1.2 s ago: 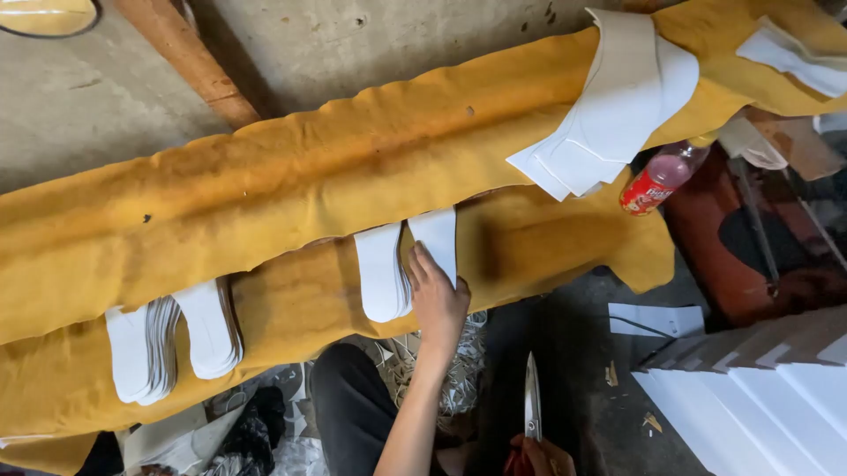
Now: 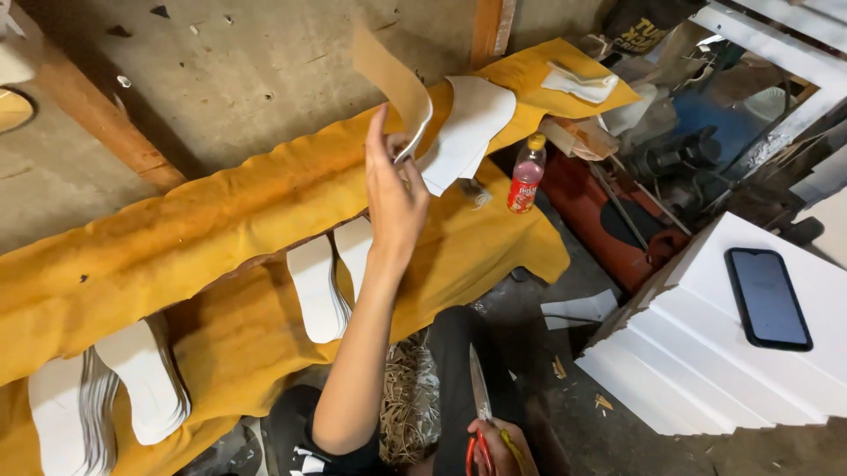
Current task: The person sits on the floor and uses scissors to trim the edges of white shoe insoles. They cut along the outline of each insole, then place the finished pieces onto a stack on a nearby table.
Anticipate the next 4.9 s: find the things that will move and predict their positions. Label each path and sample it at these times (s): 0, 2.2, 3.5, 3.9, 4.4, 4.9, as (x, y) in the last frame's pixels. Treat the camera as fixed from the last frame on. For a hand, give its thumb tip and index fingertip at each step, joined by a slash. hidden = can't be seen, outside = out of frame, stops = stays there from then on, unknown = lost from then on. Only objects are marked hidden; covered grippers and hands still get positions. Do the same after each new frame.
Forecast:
scissors with red and yellow handles: (484, 418) (425, 254) stops
white sheet with traced insole outline: (404, 99) (362, 463) outside outside outside outside
left hand: (401, 167)/(383, 111) (349, 450)/(336, 449) outside/(324, 473) (361, 465)/(348, 445) (393, 467)/(375, 445) outside/(352, 465)
right hand: (483, 419)/(468, 435) (487, 204)/(488, 210) (507, 286)/(511, 259) (532, 293)/(532, 267) (461, 258)/(453, 247) (426, 283)/(431, 262)

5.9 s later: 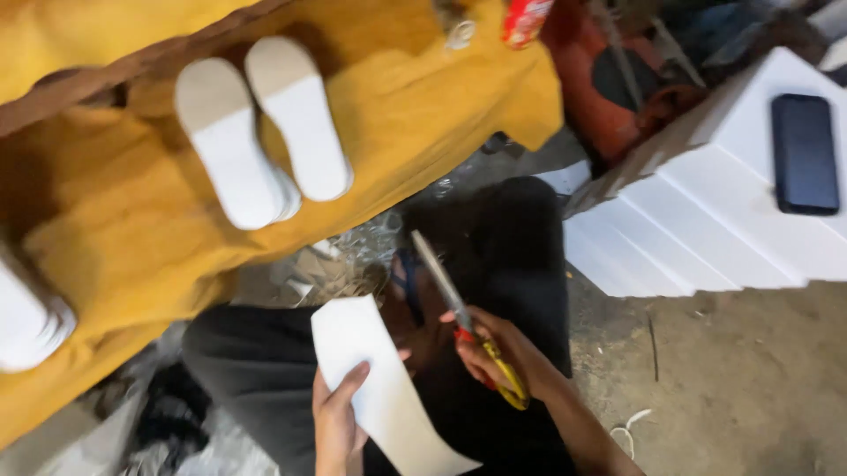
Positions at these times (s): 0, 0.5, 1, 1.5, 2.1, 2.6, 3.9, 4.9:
scissors with red and yellow handles: (470, 331) (457, 362) (448, 384) (445, 392) (447, 393) stops
white sheet with traced insole outline: (377, 390) (344, 376) (331, 378) (334, 378) (345, 376) (348, 382) (357, 381) (366, 382)
left hand: (369, 367)/(367, 338) (337, 368)/(334, 346) (334, 373)/(327, 363) (339, 373)/(334, 377) (349, 369)/(343, 368) (346, 367)/(339, 352) (366, 365)/(358, 373) (377, 369)/(369, 380)
right hand: (455, 345)/(441, 321) (448, 385)/(443, 362) (440, 413)/(431, 375) (441, 424)/(426, 379) (442, 429)/(430, 388) (438, 415)/(435, 380) (436, 416)/(438, 373) (441, 413)/(442, 375)

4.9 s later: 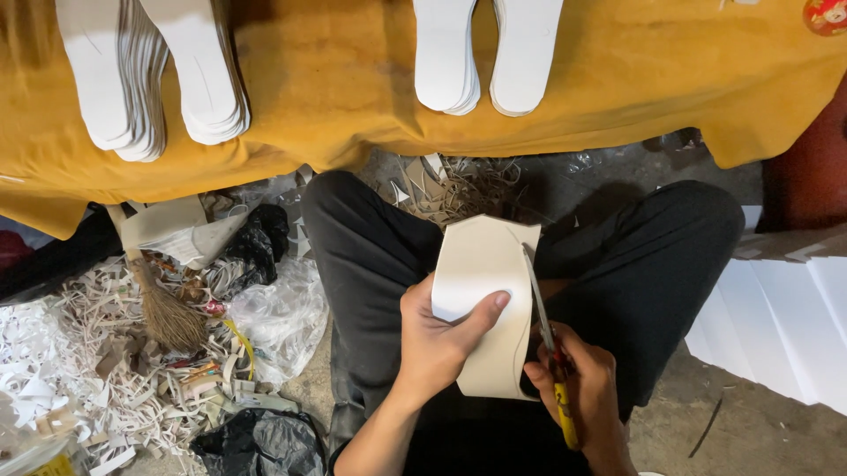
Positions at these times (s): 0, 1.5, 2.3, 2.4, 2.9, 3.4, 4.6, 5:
scissors with red and yellow handles: (553, 354) (556, 364) (564, 367) (567, 372) (575, 375) (581, 375) (592, 352) (573, 349)
white sheet with traced insole outline: (484, 301) (480, 307) (483, 317) (483, 320) (485, 335) (483, 335) (499, 262) (481, 249)
left hand: (502, 296)/(486, 301) (490, 289)/(481, 312) (501, 303)/(484, 326) (501, 303)/(487, 325) (514, 316)/(464, 341) (511, 316)/(473, 342) (429, 298)/(409, 297) (499, 312)/(526, 236)
right hand: (527, 367)/(533, 334) (525, 377)/(536, 345) (536, 377)/(545, 347) (538, 378)/(548, 350) (549, 388)/(552, 348) (553, 385)/(560, 360) (560, 366)/(573, 334) (544, 362)/(555, 329)

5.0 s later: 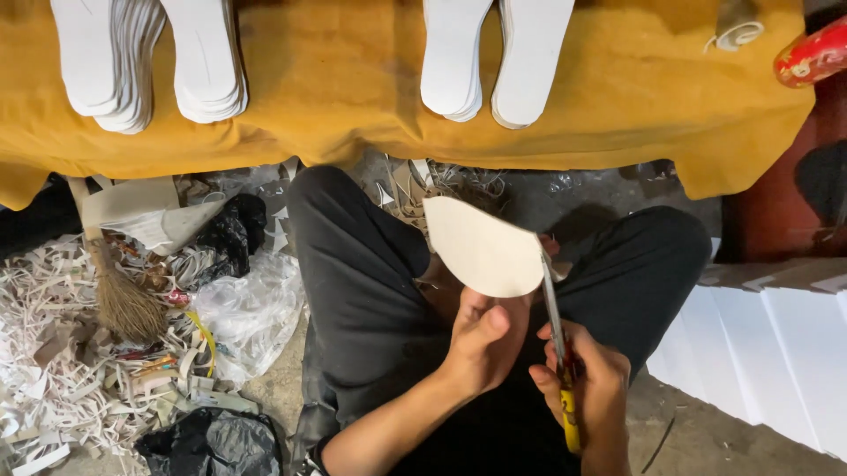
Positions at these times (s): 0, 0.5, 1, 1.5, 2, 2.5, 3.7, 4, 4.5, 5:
scissors with red and yellow handles: (561, 358) (541, 372) (542, 371) (544, 369) (542, 371) (549, 371) (550, 374) (553, 372) (555, 375) (568, 364)
white sheet with traced insole outline: (487, 251) (426, 274) (411, 289) (401, 292) (405, 279) (394, 269) (353, 245) (369, 242) (385, 239) (419, 233)
left hand: (503, 315)/(530, 243) (498, 291)/(479, 272) (500, 297)/(491, 298) (508, 300)/(498, 296) (484, 297)/(469, 289) (487, 303)/(472, 293) (479, 290)/(477, 276) (481, 294)/(479, 278) (486, 294)/(479, 264) (503, 305)/(497, 279)
right hand: (534, 369)/(543, 338) (512, 380)/(520, 351) (514, 380)/(523, 348) (516, 384)/(524, 342) (513, 387)/(524, 351) (518, 386)/(533, 351) (520, 392)/(532, 350) (521, 385)/(538, 353) (522, 388)/(539, 351) (537, 371)/(546, 349)

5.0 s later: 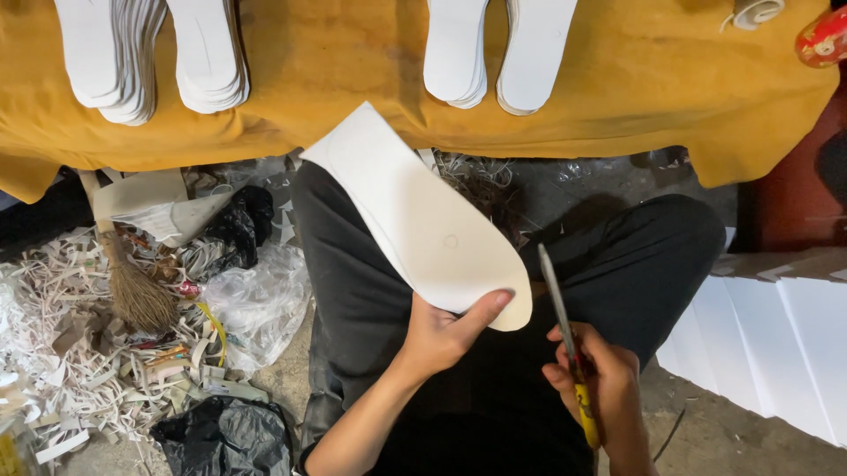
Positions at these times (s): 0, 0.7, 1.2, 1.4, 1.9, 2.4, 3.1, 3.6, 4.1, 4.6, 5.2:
scissors with red and yellow handles: (573, 354) (548, 351) (553, 349) (550, 349) (538, 354) (537, 356) (548, 357) (560, 364) (571, 366) (579, 367) (578, 353)
white sheet with traced insole outline: (421, 222) (466, 267) (454, 284) (455, 290) (464, 297) (462, 301) (458, 299) (466, 312) (468, 320) (469, 322) (451, 328)
left hand: (506, 294)/(500, 268) (463, 275)/(462, 238) (469, 270)/(482, 263) (466, 276)/(471, 271) (473, 280)/(475, 283) (470, 275)/(474, 289) (474, 277)/(471, 293) (488, 291)/(464, 321) (494, 299)/(451, 321) (501, 309)/(458, 327) (487, 311)/(444, 324)
right hand: (542, 362)/(551, 340) (519, 347)/(530, 362) (529, 361)/(523, 335) (531, 371)/(525, 334) (518, 372)/(520, 334) (511, 364)/(518, 342) (520, 369)/(533, 348) (528, 376)/(542, 349) (542, 380)/(550, 347) (552, 384)/(561, 349) (555, 377)/(564, 328)

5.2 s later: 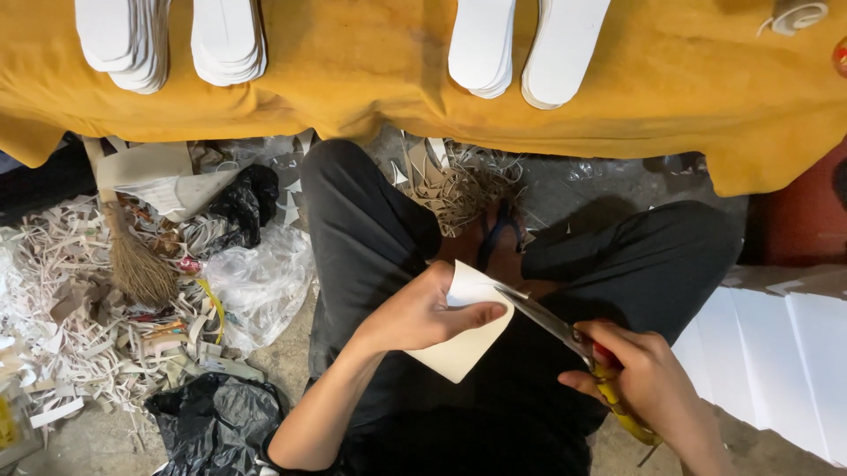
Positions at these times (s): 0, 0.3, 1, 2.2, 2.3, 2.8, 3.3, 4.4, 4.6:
scissors with red and yellow handles: (586, 357) (588, 355) (541, 349) (553, 356) (554, 357) (544, 360) (550, 360) (561, 364) (567, 365)
white sheet with traced insole outline: (466, 325) (469, 306) (455, 268) (432, 277) (434, 278) (434, 272) (419, 279) (416, 235) (418, 228)
left hand: (505, 310)/(459, 321) (462, 323)/(455, 320) (517, 290)/(505, 317) (526, 272)/(521, 310) (526, 277)/(525, 308) (506, 262)/(513, 301) (517, 287)/(515, 312) (511, 288)/(488, 321) (509, 292)/(493, 310)
right hand: (562, 379)/(574, 331) (556, 366)/(569, 332) (514, 361)/(524, 337) (525, 369)/(531, 341) (527, 369)/(534, 341) (519, 368)/(526, 348) (525, 370)/(531, 348) (534, 379)/(541, 358) (539, 388)/(542, 354)

